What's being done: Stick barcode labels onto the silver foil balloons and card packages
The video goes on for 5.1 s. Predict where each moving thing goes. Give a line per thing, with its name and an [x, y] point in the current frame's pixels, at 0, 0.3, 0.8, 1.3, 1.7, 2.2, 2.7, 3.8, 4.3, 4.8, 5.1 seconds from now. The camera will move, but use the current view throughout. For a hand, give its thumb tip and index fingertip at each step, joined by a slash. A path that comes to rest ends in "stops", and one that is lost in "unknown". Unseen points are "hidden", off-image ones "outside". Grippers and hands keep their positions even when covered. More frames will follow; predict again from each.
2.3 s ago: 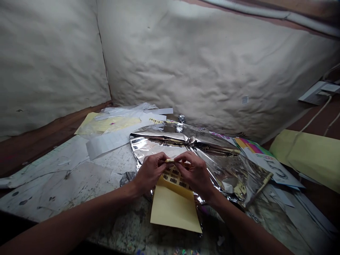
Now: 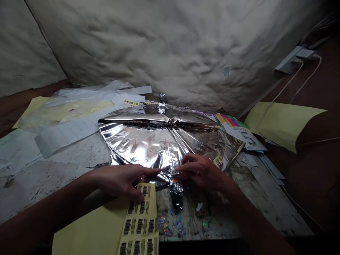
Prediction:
yellow barcode label sheet: [110, 227] [106, 231] [106, 230] [114, 229] [135, 209] [157, 169] [152, 177] [147, 181] [149, 183] [97, 231] [99, 230]
silver foil balloon: [166, 149] [165, 148] [166, 148] [162, 142] [154, 112] [151, 111] [161, 115] stops
small barcode label: hidden hidden hidden hidden hidden hidden hidden [149, 145] [150, 147] [176, 174] [176, 174]
left hand: [145, 201]/[161, 169] [139, 206]/[159, 169] [138, 207]/[160, 170] [142, 213]/[164, 169] [141, 215]/[164, 169] [145, 143]/[151, 139] [148, 145]/[148, 140] [145, 146]/[147, 148] [146, 144]/[147, 151] [148, 193]/[154, 189] [148, 191]/[159, 176]
right hand: [183, 173]/[175, 171] [184, 169]/[174, 163] [184, 185]/[175, 180] [183, 150]/[183, 151] [169, 94]/[169, 94] [158, 105]/[158, 104] [155, 153]/[158, 149] [153, 146]/[150, 147] [153, 146]/[151, 148] [177, 171]/[180, 170] [176, 170]/[178, 174]

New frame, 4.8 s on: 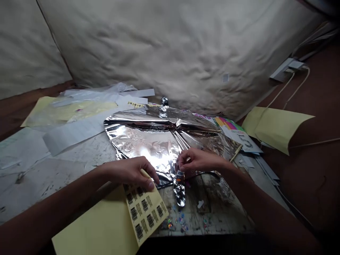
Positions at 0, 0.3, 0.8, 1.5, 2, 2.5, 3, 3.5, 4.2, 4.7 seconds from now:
yellow barcode label sheet: [109, 223] [110, 223] [108, 220] [119, 227] [120, 224] [127, 208] [153, 184] [148, 183] [150, 183] [150, 177]
silver foil balloon: [168, 149] [168, 149] [168, 149] [166, 148] [162, 138] [160, 111] [159, 115] [164, 116] stops
left hand: [155, 190]/[159, 186] [154, 188]/[163, 175] [152, 191]/[164, 177] [155, 208]/[172, 173] [155, 215]/[170, 174] [150, 219]/[171, 174] [155, 146]/[155, 138] [152, 151]/[152, 151] [151, 147]/[152, 150] [151, 148]/[153, 148]
right hand: [180, 170]/[183, 169] [179, 170]/[180, 173] [186, 182]/[178, 181] [184, 164]/[183, 166] [182, 134]/[180, 136] [175, 91]/[174, 91] [166, 106]/[163, 107] [158, 149]/[156, 147] [158, 148]/[155, 146] [160, 147]/[156, 146]

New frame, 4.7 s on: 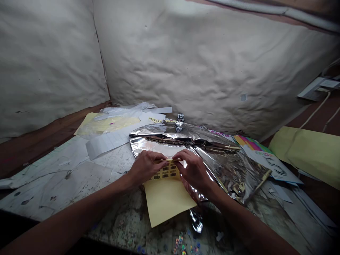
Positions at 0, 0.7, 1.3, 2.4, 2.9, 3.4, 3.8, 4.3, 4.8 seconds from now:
yellow barcode label sheet: [166, 191] [168, 195] [149, 230] [144, 234] [145, 240] [146, 237] [144, 237] [147, 235] [151, 238]
silver foil balloon: [186, 154] [186, 154] [186, 154] [186, 154] [182, 166] [182, 165] [183, 165] [188, 165] [189, 164]
small barcode label: [173, 160] [170, 161] [194, 174] [194, 192] hidden hidden hidden hidden hidden
left hand: [168, 162]/[170, 162] [167, 159]/[162, 168] [173, 190]/[167, 195] [171, 207]/[176, 201] [172, 215]/[179, 206] [172, 212]/[183, 196] [172, 211]/[183, 197] [172, 208]/[181, 196] [174, 213]/[185, 193]
right hand: [176, 161]/[173, 160] [174, 161]/[171, 161] [195, 172]/[196, 171] [200, 200]/[195, 200] [197, 196]/[191, 195] [197, 186]/[190, 182] [200, 200]/[193, 201] [200, 201]/[193, 202] [202, 185]/[200, 188]

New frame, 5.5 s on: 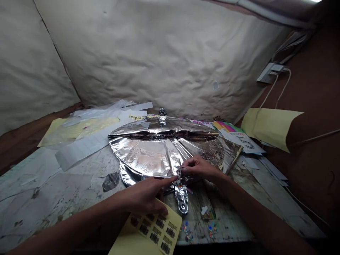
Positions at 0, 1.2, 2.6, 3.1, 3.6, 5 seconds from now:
yellow barcode label sheet: [146, 235] [142, 215] [151, 201] [154, 203] [147, 208] [130, 233]
silver foil balloon: [166, 156] [158, 125] [162, 126] stops
silver foil balloon: [173, 182] [173, 182] [173, 182] [173, 182] [173, 182] [167, 156]
small barcode label: hidden hidden hidden [157, 160] [166, 157] hidden
left hand: [165, 214]/[178, 177] [158, 219]/[174, 184] [152, 166]/[155, 150] [153, 162]/[148, 170] [155, 169]/[155, 166] [155, 205]/[168, 182]
right hand: [181, 171]/[185, 175] [158, 117]/[159, 110] [162, 160]/[160, 162] [161, 161]/[157, 159] [167, 157]/[167, 158] [183, 181]/[185, 181]

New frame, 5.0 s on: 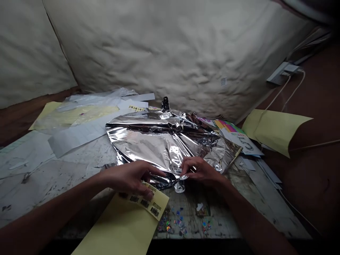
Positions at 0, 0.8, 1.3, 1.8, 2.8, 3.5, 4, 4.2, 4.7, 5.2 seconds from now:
yellow barcode label sheet: [125, 225] [131, 212] [149, 197] [157, 196] [147, 208] [132, 218] [126, 222] [128, 226] [136, 228] [139, 225]
silver foil balloon: [167, 150] [158, 119] [159, 118] [164, 119] stops
silver foil balloon: hidden [166, 147] [166, 147] [166, 147] [166, 147] [166, 147] [167, 152] [167, 151] [162, 150] [161, 136]
small barcode label: hidden hidden hidden [159, 154] [177, 156] [178, 176] hidden hidden hidden hidden
left hand: [152, 199]/[166, 177] [148, 207]/[162, 174] [157, 168]/[159, 152] [155, 157]/[154, 154] [153, 171]/[155, 162] [150, 193]/[160, 176] [148, 195]/[161, 177] [151, 201]/[166, 178] [153, 208]/[171, 167] [153, 215]/[169, 174]
right hand: [182, 177]/[183, 177] [172, 98]/[172, 101] [162, 114]/[162, 112] [162, 155]/[160, 150] [176, 156]/[177, 158] [179, 171]/[178, 169] [183, 182]/[178, 183] [183, 176]/[182, 177] [181, 166]/[185, 165] [181, 125]/[186, 128]

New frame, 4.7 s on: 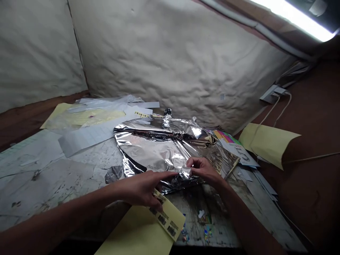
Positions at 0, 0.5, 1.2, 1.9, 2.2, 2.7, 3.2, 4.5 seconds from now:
yellow barcode label sheet: [143, 230] [145, 229] [160, 192] [162, 189] [161, 197] [160, 191] [127, 211] [125, 222]
silver foil balloon: [168, 156] [167, 142] [165, 124] [168, 127] stops
silver foil balloon: hidden [170, 148] [170, 148] [170, 148] [170, 148] [170, 148] [170, 148] [169, 155]
small barcode label: hidden hidden hidden [163, 156] [161, 155] [164, 159] [184, 178] hidden
left hand: [160, 211]/[176, 172] [159, 218]/[173, 179] [163, 166]/[162, 151] [162, 159]/[159, 160] [162, 158]/[158, 162] [160, 154]/[157, 157] [162, 182]/[156, 187] [160, 187]/[176, 170]
right hand: [186, 171]/[189, 171] [186, 133]/[190, 137] [170, 120]/[170, 115] [164, 156]/[162, 155] [164, 157]/[161, 155] [169, 154]/[168, 156] [185, 176]/[187, 179] [190, 166]/[188, 169]

